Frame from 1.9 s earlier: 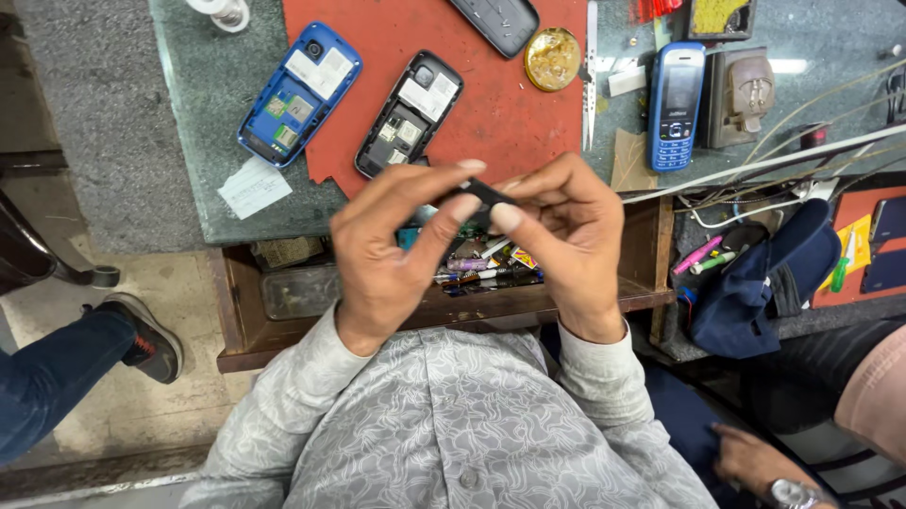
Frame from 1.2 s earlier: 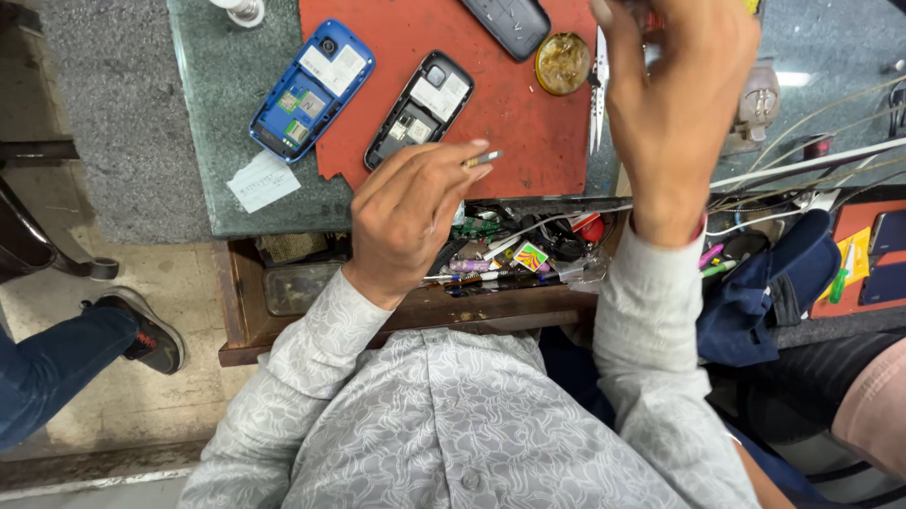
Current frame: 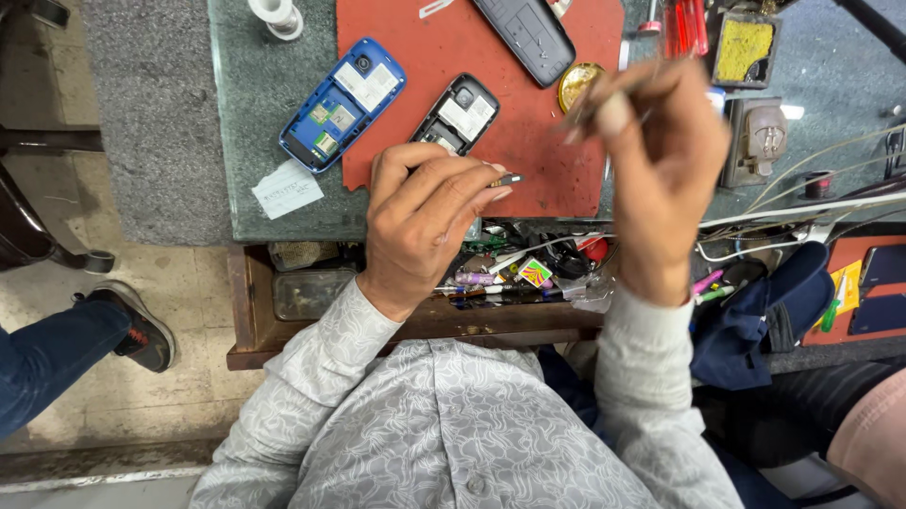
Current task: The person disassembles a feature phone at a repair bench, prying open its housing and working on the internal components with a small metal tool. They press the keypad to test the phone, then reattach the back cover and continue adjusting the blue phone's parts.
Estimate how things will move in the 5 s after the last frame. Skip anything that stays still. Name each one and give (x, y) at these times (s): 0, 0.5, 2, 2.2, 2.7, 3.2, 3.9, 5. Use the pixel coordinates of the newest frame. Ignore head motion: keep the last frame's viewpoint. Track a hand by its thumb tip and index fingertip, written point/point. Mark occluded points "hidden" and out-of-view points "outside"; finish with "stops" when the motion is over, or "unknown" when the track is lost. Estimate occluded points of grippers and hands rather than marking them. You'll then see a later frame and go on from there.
thin metal pry tool: (602, 109) (565, 192) (547, 206) stops
right hand: (608, 110)/(608, 115) (547, 199)/(563, 181) (528, 203)/(536, 188) (522, 207)/(532, 190) (525, 206)/(530, 191) (528, 204)/(536, 189) stops

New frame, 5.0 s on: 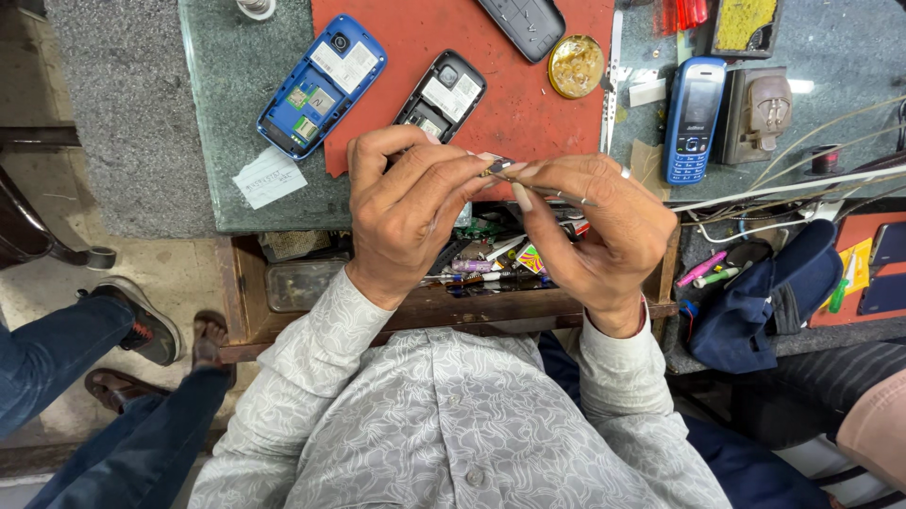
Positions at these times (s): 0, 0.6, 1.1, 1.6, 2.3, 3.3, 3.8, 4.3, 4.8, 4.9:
black phone battery: (497, 167) (494, 167) (491, 168) (491, 169) (495, 168) (393, 139) (381, 143) hidden hidden hidden
black feature phone: (439, 100) (439, 100) (439, 100) (439, 100) (439, 100) (404, 122) (398, 113) (398, 119) (476, 63) (477, 61)
thin metal pry tool: (542, 188) (545, 187) (542, 184) (549, 77) (492, 57) (492, 57) (492, 57) (492, 57) hidden hidden
left hand: (485, 177)/(481, 160) (483, 178)/(480, 161) (483, 178)/(478, 161) (489, 187)/(487, 168) (450, 210)/(402, 180) (401, 184)/(352, 142) (394, 180)/(355, 132) (380, 170)/(359, 129) (463, 111)/(445, 35) (471, 106)/(452, 22)
right hand: (523, 184)/(532, 166) (521, 183)/(529, 168) (518, 183)/(524, 168) (553, 116)/(558, 92) (518, 172)/(516, 138) (404, 149)/(411, 110) (399, 156)/(397, 116) (457, 164)/(475, 106) (489, 111)/(507, 47) (489, 109)/(506, 46)

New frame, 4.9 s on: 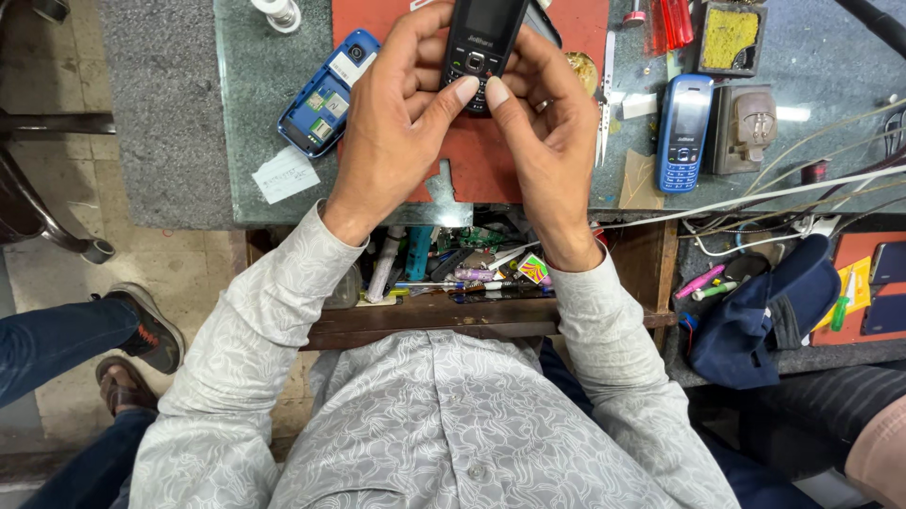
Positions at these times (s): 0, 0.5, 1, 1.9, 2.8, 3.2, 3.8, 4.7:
left hand: (474, 83)/(458, 4) (464, 81)/(443, 16) (469, 79)/(448, 13) (469, 83)/(448, 16) (471, 81)/(451, 7) unknown

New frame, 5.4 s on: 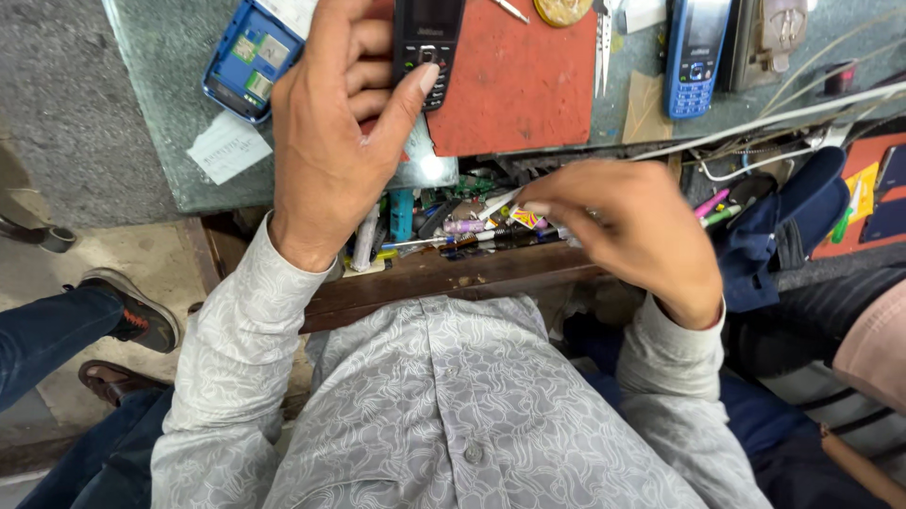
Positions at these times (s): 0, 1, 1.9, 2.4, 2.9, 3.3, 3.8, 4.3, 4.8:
black feature phone: (426, 35) (423, 42) (423, 42) (423, 42) (423, 42) (423, 42) (423, 42) outside (368, 90)
thin metal pry tool: (510, 9) (510, 9) (510, 9) (510, 9) (510, 9) (510, 9) (510, 9) (510, 9) outside
white charging cable: (722, 137) (807, 174) (787, 154) (781, 148) (764, 179) (720, 159) stops
left hand: (430, 69)/outside (616, 126)/(651, 72) unknown
right hand: (554, 205)/(528, 192) (701, 173)/(714, 159) (715, 158)/(716, 166) (721, 151)/(718, 161) (717, 163)/(733, 168) (602, 275)/(607, 234) outside (630, 97)/(636, 79) outside

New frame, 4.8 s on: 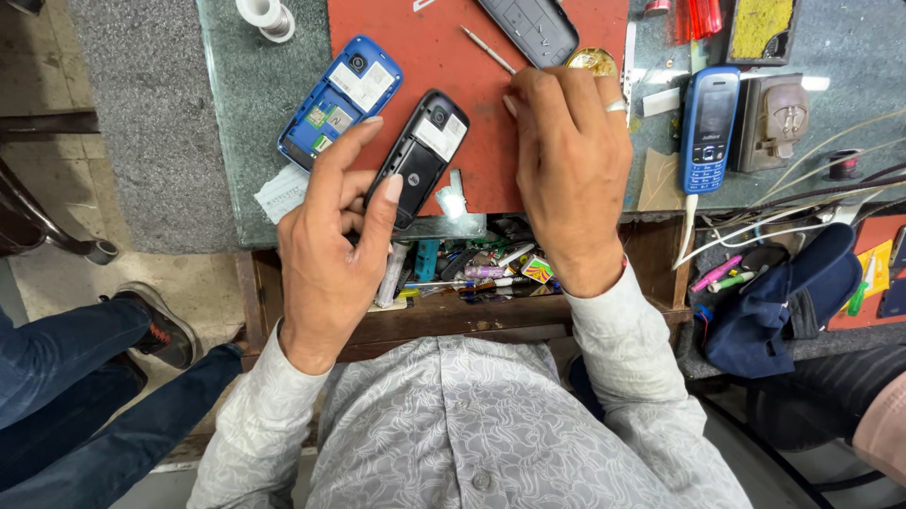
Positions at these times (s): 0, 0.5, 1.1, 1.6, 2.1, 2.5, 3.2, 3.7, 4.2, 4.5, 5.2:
black phone battery: (412, 178) (399, 190) (399, 185) (404, 184) (448, 164) (493, 137) hidden hidden hidden (476, 127) (464, 127)
black feature phone: (416, 160) (416, 164) (414, 151) (415, 151) (455, 138) (483, 121) (487, 107) (494, 106) (494, 108) (483, 117) (479, 116)
thin metal pry tool: (497, 58) (499, 57) (493, 64) (496, 64) (600, 58) (598, 64) (579, 85) (590, 100) (581, 118) (574, 123) (530, 135)
left hand: (393, 180)/(371, 123) (388, 203)/(367, 143) (384, 200)/(377, 140) (419, 215)/(380, 144) (451, 202)/(431, 134) (491, 177)/(489, 109) (513, 129)/(505, 114) (508, 127)/(500, 115) (513, 140)/(501, 114) (488, 184)/(471, 105) (464, 171)/(446, 105)
right hand: (516, 98)/(521, 88) (514, 88)/(505, 80) (518, 94)/(510, 88) (537, 107)/(514, 88) (619, 72)/(606, 75) (636, 75)/(626, 81) (584, 95)/(592, 87) (578, 106)/(595, 99) (564, 124)/(591, 106) (555, 136)/(611, 98) (507, 146)/(521, 112)

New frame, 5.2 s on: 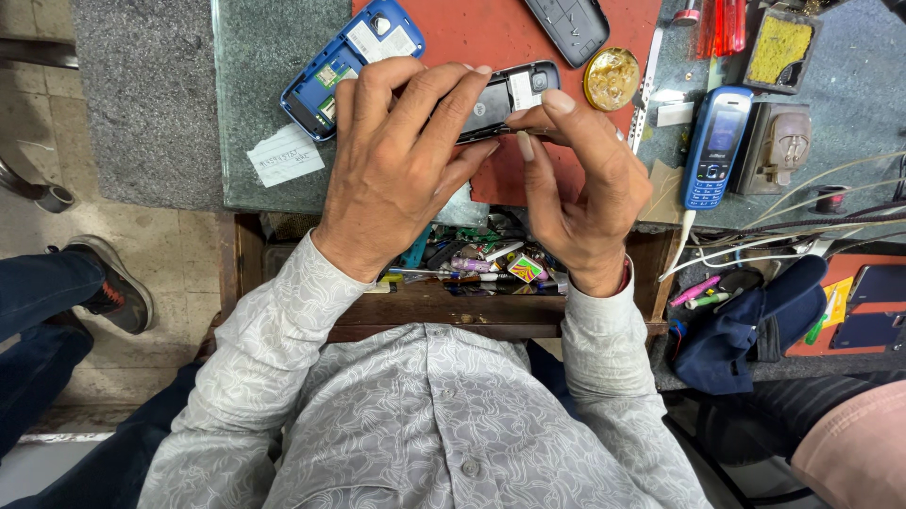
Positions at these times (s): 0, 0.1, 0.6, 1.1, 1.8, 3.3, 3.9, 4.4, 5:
thin metal pry tool: (538, 131) (538, 131) (520, 132) (490, 138) (491, 132) (491, 136) (563, 80) (628, 30) (569, 67)
right hand: (532, 133)/(560, 94) (529, 133)/(555, 93) (522, 133)/(536, 102) (497, 127)/(502, 113) (510, 128)/(510, 120) (509, 129)/(513, 117) (589, 81)/(639, 64) (616, 30)/(664, 7) (557, 69)/(623, 44)

